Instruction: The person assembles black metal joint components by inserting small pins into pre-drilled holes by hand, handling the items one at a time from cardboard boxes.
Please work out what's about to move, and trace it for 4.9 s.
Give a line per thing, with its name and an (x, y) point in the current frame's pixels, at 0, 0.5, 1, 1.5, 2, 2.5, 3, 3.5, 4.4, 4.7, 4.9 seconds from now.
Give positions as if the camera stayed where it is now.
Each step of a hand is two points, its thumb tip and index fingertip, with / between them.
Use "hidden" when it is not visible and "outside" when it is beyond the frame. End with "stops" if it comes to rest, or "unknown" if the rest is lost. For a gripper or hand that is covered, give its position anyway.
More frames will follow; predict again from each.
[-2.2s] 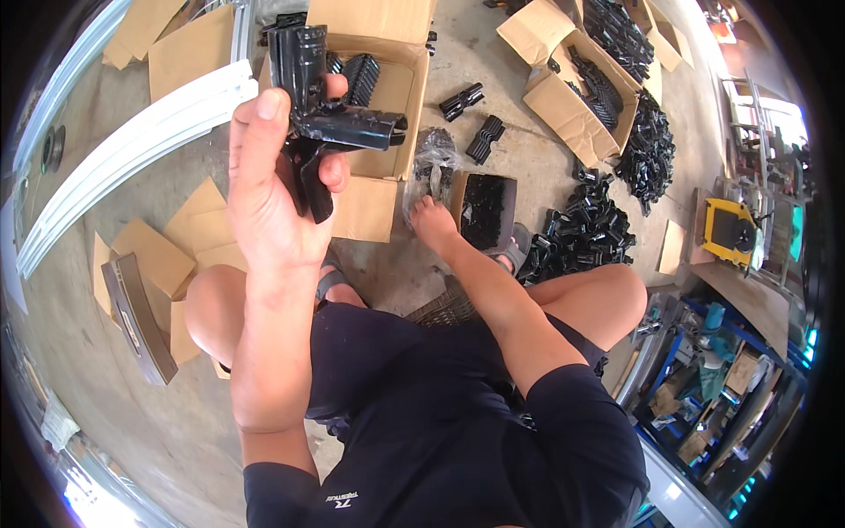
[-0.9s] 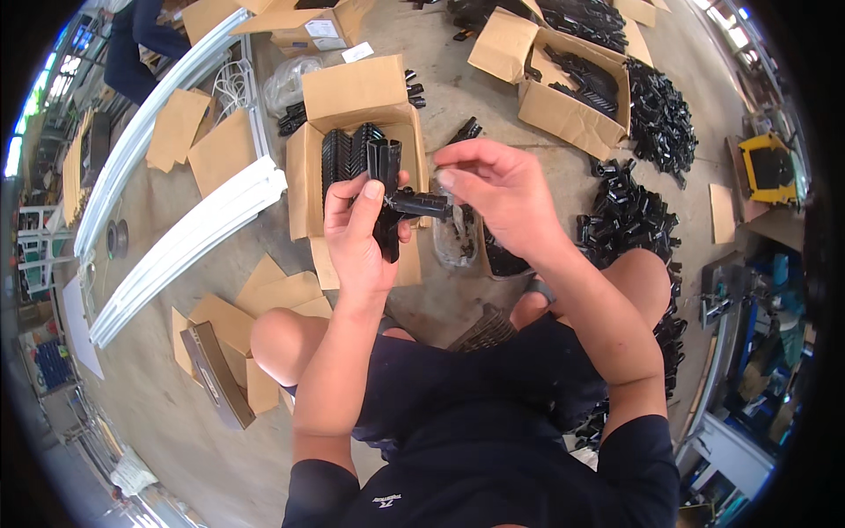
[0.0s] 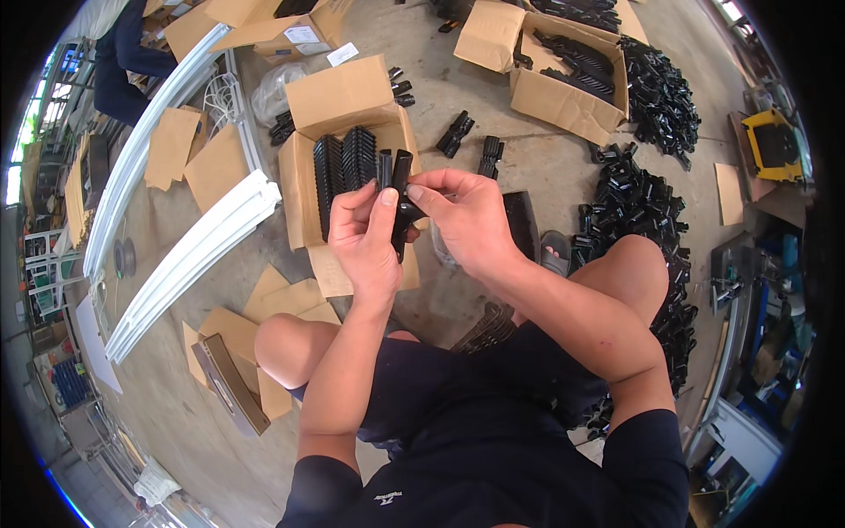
black metal T-shaped pipe joint: (400, 202) (409, 199) (405, 206) (405, 213) (400, 213) (401, 213) (401, 213) (402, 208) (442, 212) (450, 223) (441, 211)
left hand: (384, 194)/(377, 186) (399, 192)/(388, 183) (392, 199)/(383, 190) (388, 205)/(380, 195) (386, 207)/(380, 199) (387, 209)/(378, 199) (387, 207)/(379, 199) (380, 194)/(377, 189) (434, 256)/(435, 205) (434, 239)/(427, 199) (435, 233)/(425, 201)
right hand: (415, 189)/(409, 190) (425, 194)/(426, 191) (421, 195)/(420, 198) (422, 207)/(423, 204) (416, 210)/(418, 203) (417, 209)/(418, 204) (418, 208)/(417, 207) (419, 227)/(412, 199) (462, 189)/(448, 199) (453, 202)/(444, 217) (451, 232)/(447, 207)

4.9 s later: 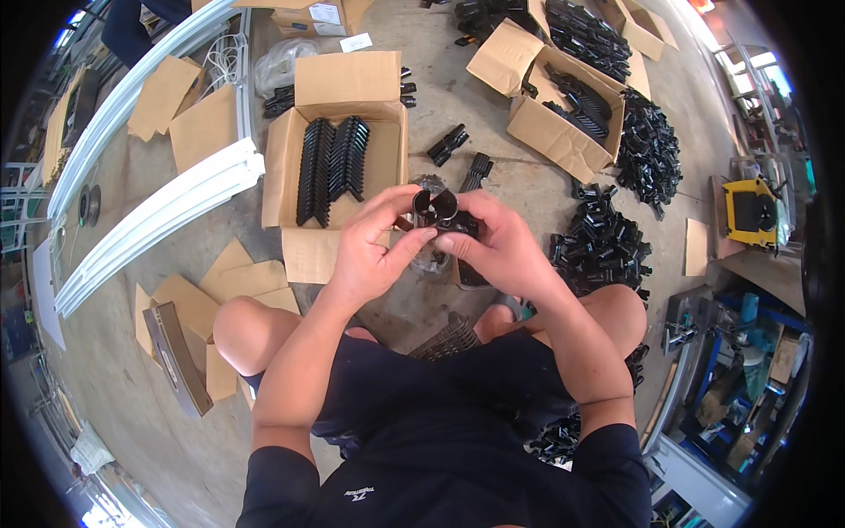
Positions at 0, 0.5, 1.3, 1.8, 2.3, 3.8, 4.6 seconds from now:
black metal T-shaped pipe joint: (440, 214) (443, 222) (464, 234) (446, 226) (410, 217) (416, 237) (416, 230)
left hand: (430, 234)/(426, 201) (436, 240)/(432, 211) (447, 251)/(450, 221) (447, 240)/(449, 211) (407, 213)/(415, 191) (410, 253)/(406, 230) (409, 246)/(403, 225)
right hand: (446, 235)/(444, 212) (452, 254)/(453, 222) (459, 240)/(458, 211) (449, 218)/(452, 191) (474, 202)/(475, 202) (421, 243)/(415, 233) (423, 243)/(414, 228)

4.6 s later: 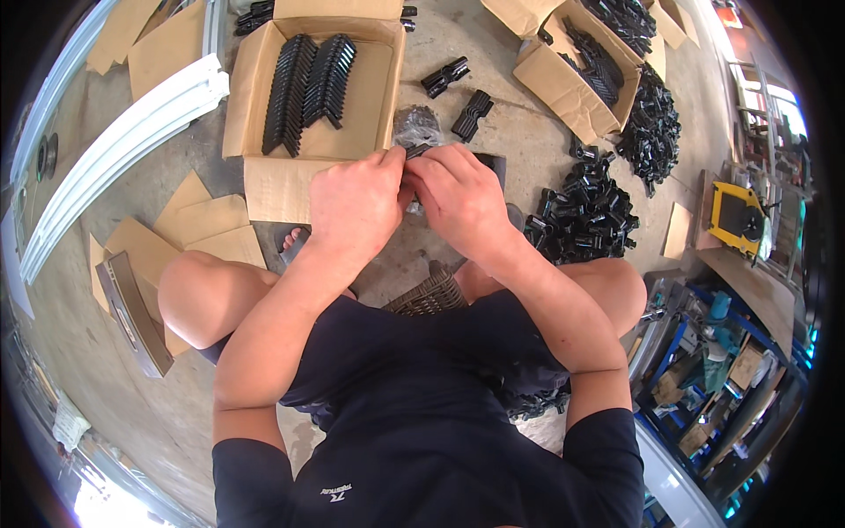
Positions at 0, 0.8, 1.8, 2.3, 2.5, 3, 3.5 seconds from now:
black metal T-shaped pipe joint: (415, 169) (416, 164) (417, 143) (421, 151) (425, 153) (325, 116) (294, 109)
left hand: (402, 187)/(398, 161) (417, 192)/(414, 157) (401, 160)/(383, 135) (407, 172)/(386, 149) (412, 174)/(393, 160) (284, 100)/(286, 95) (256, 107)/(253, 105)
right hand: (422, 185)/(414, 167) (434, 176)/(423, 135) (424, 143)/(417, 104) (429, 157)/(419, 126) (426, 156)/(422, 129) (417, 157)/(417, 158) (404, 163)/(408, 162)

